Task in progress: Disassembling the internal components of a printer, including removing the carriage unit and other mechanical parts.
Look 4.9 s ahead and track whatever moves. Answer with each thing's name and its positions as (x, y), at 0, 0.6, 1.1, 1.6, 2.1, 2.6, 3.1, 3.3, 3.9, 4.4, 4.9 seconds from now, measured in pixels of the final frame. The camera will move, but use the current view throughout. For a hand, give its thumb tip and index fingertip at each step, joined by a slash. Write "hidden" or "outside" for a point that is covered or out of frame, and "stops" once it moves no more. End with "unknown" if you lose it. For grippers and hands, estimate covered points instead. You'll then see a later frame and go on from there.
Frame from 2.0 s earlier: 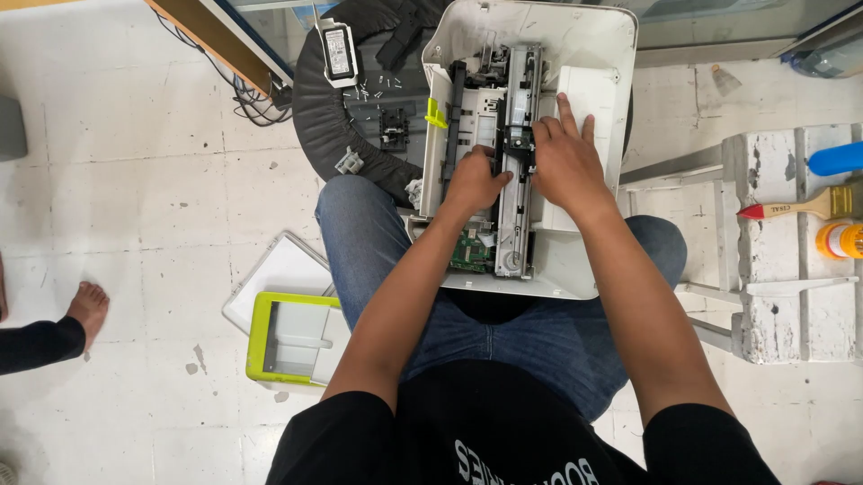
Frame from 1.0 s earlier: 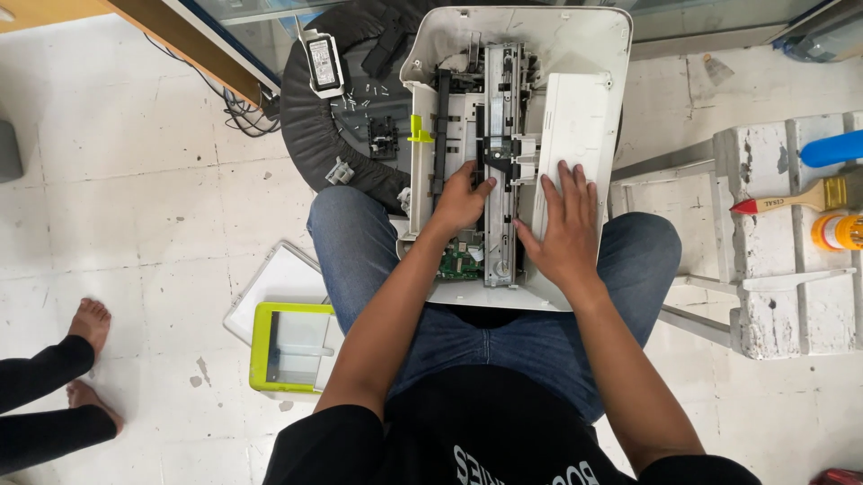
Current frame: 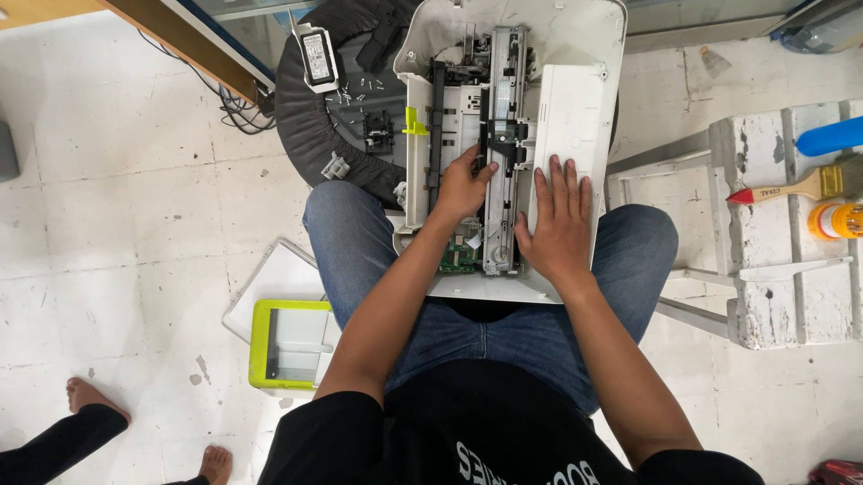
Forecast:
metal carriage rail assembly: (503, 150) (507, 150) (508, 152) (503, 154) (491, 147) (479, 138) (493, 147) (509, 129) (491, 125) (493, 126) (486, 123)
left hand: (491, 163)/(479, 146) (497, 160)/(481, 140) (501, 165)/(481, 150) (494, 166)/(478, 155) (477, 160)/(466, 149) (469, 156)/(452, 145) (481, 159)/(482, 145) (493, 145)/(487, 128) (479, 137)/(483, 126) (482, 136)/(468, 129) (475, 137)/(473, 126)
right hand: (522, 212)/(536, 171) (528, 214)/(536, 170) (528, 215)/(536, 170) (528, 215)/(537, 169) (529, 214)/(537, 168) (530, 214)/(537, 168) (531, 205)/(537, 171) (533, 200)/(535, 172) (484, 225)/(510, 183) (503, 216)/(514, 181) (484, 222)/(499, 187)

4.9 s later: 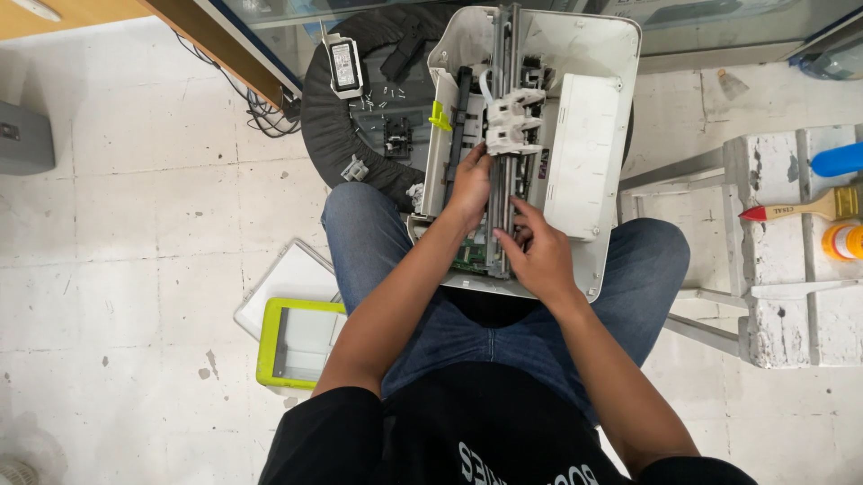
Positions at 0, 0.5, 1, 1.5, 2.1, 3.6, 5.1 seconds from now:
metal carriage rail assembly: (504, 139) (495, 139) (486, 138) (487, 141) (487, 139) (479, 150) (479, 150)
open white printer body: (526, 152) (526, 152) (526, 152) (526, 152) (526, 152) (518, 168) (516, 164)
left hand: (493, 151)/(491, 141) (475, 157)/(481, 152) (474, 145)/(478, 139) (465, 137)/(484, 147) (469, 185)/(465, 171) (413, 254)/(407, 228) (413, 146)/(375, 119)
right hand: (498, 233)/(515, 200) (481, 242)/(512, 212) (489, 241)/(509, 211) (489, 245)/(507, 209) (502, 229)/(509, 215) (587, 200)/(592, 192) (681, 194)/(669, 196)

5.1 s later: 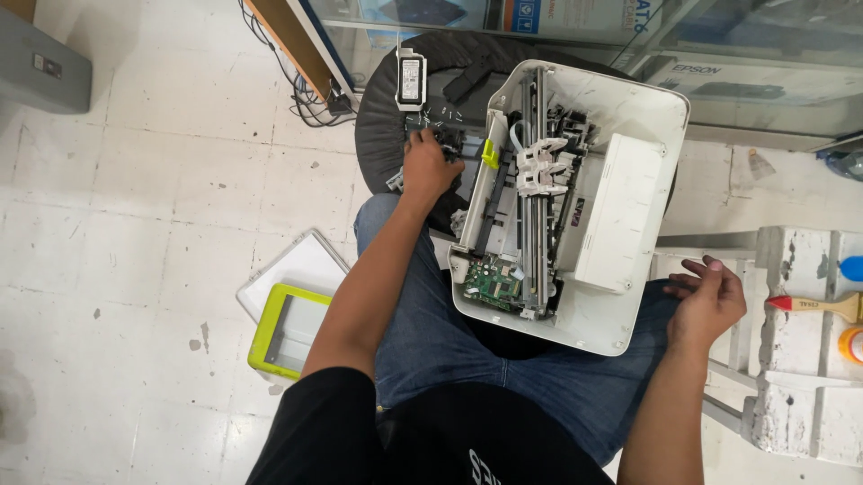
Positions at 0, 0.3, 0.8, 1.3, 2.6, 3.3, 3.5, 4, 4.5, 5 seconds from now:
black plastic mechanism with white levers: (440, 140) (458, 157) (578, 264) (605, 287) (606, 287) (599, 322) (602, 327) (586, 319) (579, 307) (576, 309)
left hand: (461, 165)/(431, 133) (474, 184)/(445, 135) (555, 286)/(572, 230) (583, 303)/(599, 267) (587, 328)/(573, 246) (556, 335)/(574, 264) (553, 335)/(572, 266) (534, 321)/(571, 251) (539, 264)/(609, 238) (527, 286)/(590, 216)
right hand: (718, 265)/(705, 263) (714, 268)/(705, 264) (614, 286)/(619, 245) (604, 304)/(646, 261) (641, 293)/(630, 294) (601, 374)/(644, 313) (598, 380)/(651, 311) (582, 337)/(628, 319) (574, 342)/(618, 303) (587, 345)/(610, 316)

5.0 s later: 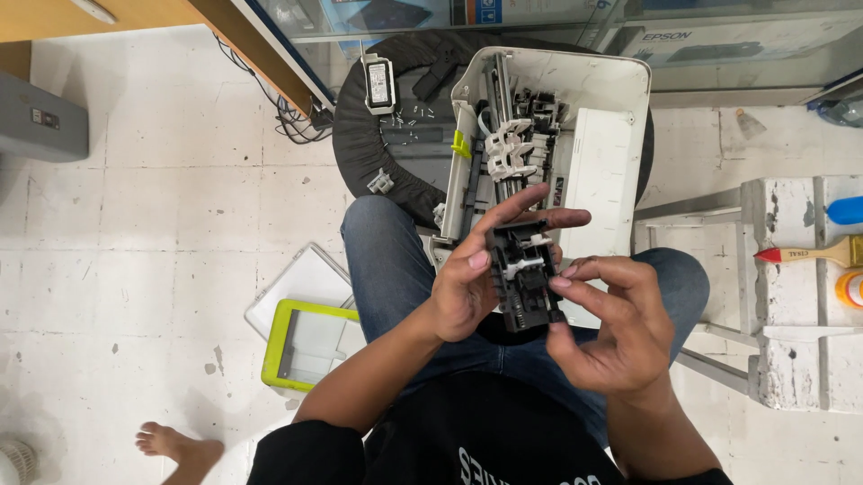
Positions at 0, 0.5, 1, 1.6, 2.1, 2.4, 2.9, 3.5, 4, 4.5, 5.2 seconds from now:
black plastic mechanism with white levers: (526, 275) (542, 300) (555, 320) (543, 309) (537, 282) (531, 276) (532, 274) (534, 275) (529, 271) stops
left hand: (479, 260)/(537, 185) (521, 309)/(551, 222) (549, 350)/(568, 261) (516, 324)/(554, 238) (496, 257)/(550, 220) (496, 253)/(540, 218) (497, 245)/(543, 213) (502, 253)/(543, 218) (496, 248)/(536, 214) (492, 233)/(536, 208) (502, 244)/(533, 216)
right hand: (547, 311)/(563, 280) (571, 316)/(582, 300) (584, 331)/(591, 317) (574, 337)/(576, 317) (526, 341)/(575, 266) (520, 326)/(551, 283) (516, 323)/(564, 272) (542, 298)/(581, 263) (535, 296)/(573, 264) (508, 320)/(545, 267) (510, 306)/(523, 270)

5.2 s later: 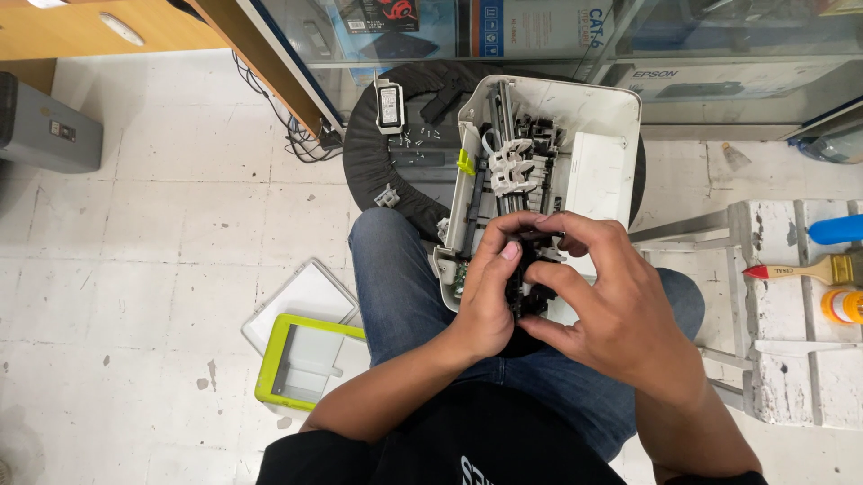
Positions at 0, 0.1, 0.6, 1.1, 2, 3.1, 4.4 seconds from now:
black plastic mechanism with white levers: (534, 273) (534, 274) (530, 270) (522, 259) (459, 275) (450, 276) (451, 281)
left hand: (512, 245)/(540, 221) (512, 245)/(540, 221) (506, 237)/(539, 217) (494, 222)/(525, 207) (434, 255)/(456, 237) (420, 253)/(439, 238) (425, 256)/(439, 245)
right hand: (518, 306)/(532, 269) (516, 312)/(530, 272) (515, 317)/(536, 258) (511, 326)/(532, 292) (463, 339)/(477, 305) (472, 322)/(476, 289) (462, 325)/(462, 302)

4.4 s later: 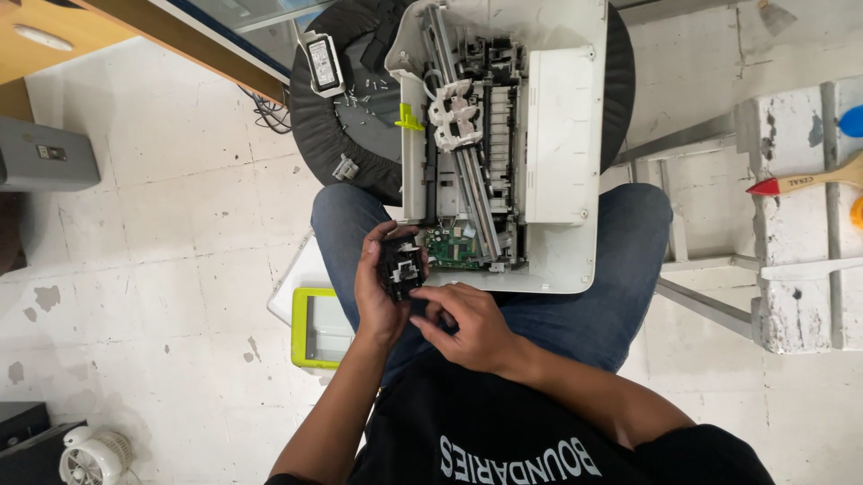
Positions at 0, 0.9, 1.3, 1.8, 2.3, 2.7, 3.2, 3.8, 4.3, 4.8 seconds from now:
black plastic mechanism with white levers: (402, 267) (419, 263) (395, 258) (363, 267) (361, 262) (373, 265) (376, 259) (372, 255) (397, 198) (422, 145)
left hand: (373, 244)/(390, 225) (387, 240)/(403, 219) (366, 239)/(380, 219) (335, 249)/(349, 230) (334, 245)/(349, 226) (346, 245)/(359, 226) (346, 242)/(358, 223) (347, 235)/(360, 218) (367, 175)/(386, 162) (401, 120)/(415, 111)
right hand: (414, 315)/(410, 292) (440, 335)/(431, 291) (416, 338)/(406, 284) (389, 342)/(373, 296) (389, 343)/(371, 290) (396, 340)/(381, 290) (405, 345)/(389, 286) (393, 333)/(378, 287) (416, 284)/(404, 226) (441, 226)/(429, 172)

